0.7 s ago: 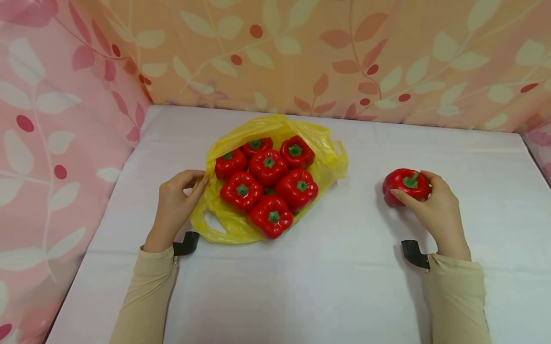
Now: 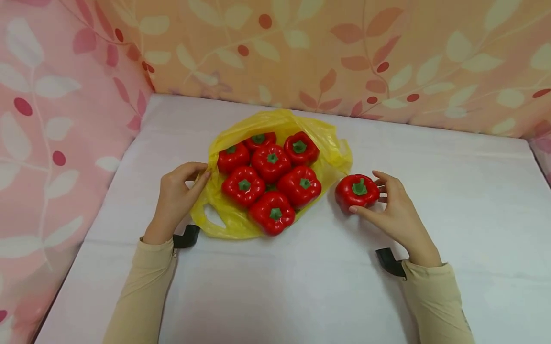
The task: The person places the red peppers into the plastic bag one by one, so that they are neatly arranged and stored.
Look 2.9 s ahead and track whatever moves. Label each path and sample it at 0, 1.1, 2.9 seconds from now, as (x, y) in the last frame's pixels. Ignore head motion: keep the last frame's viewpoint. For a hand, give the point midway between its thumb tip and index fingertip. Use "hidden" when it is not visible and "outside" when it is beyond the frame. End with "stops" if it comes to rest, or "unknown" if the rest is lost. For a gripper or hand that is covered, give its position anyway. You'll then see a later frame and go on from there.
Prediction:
red bell pepper: (357, 192) (337, 168) (320, 166)
right hand: (361, 190) (341, 170) (325, 170)

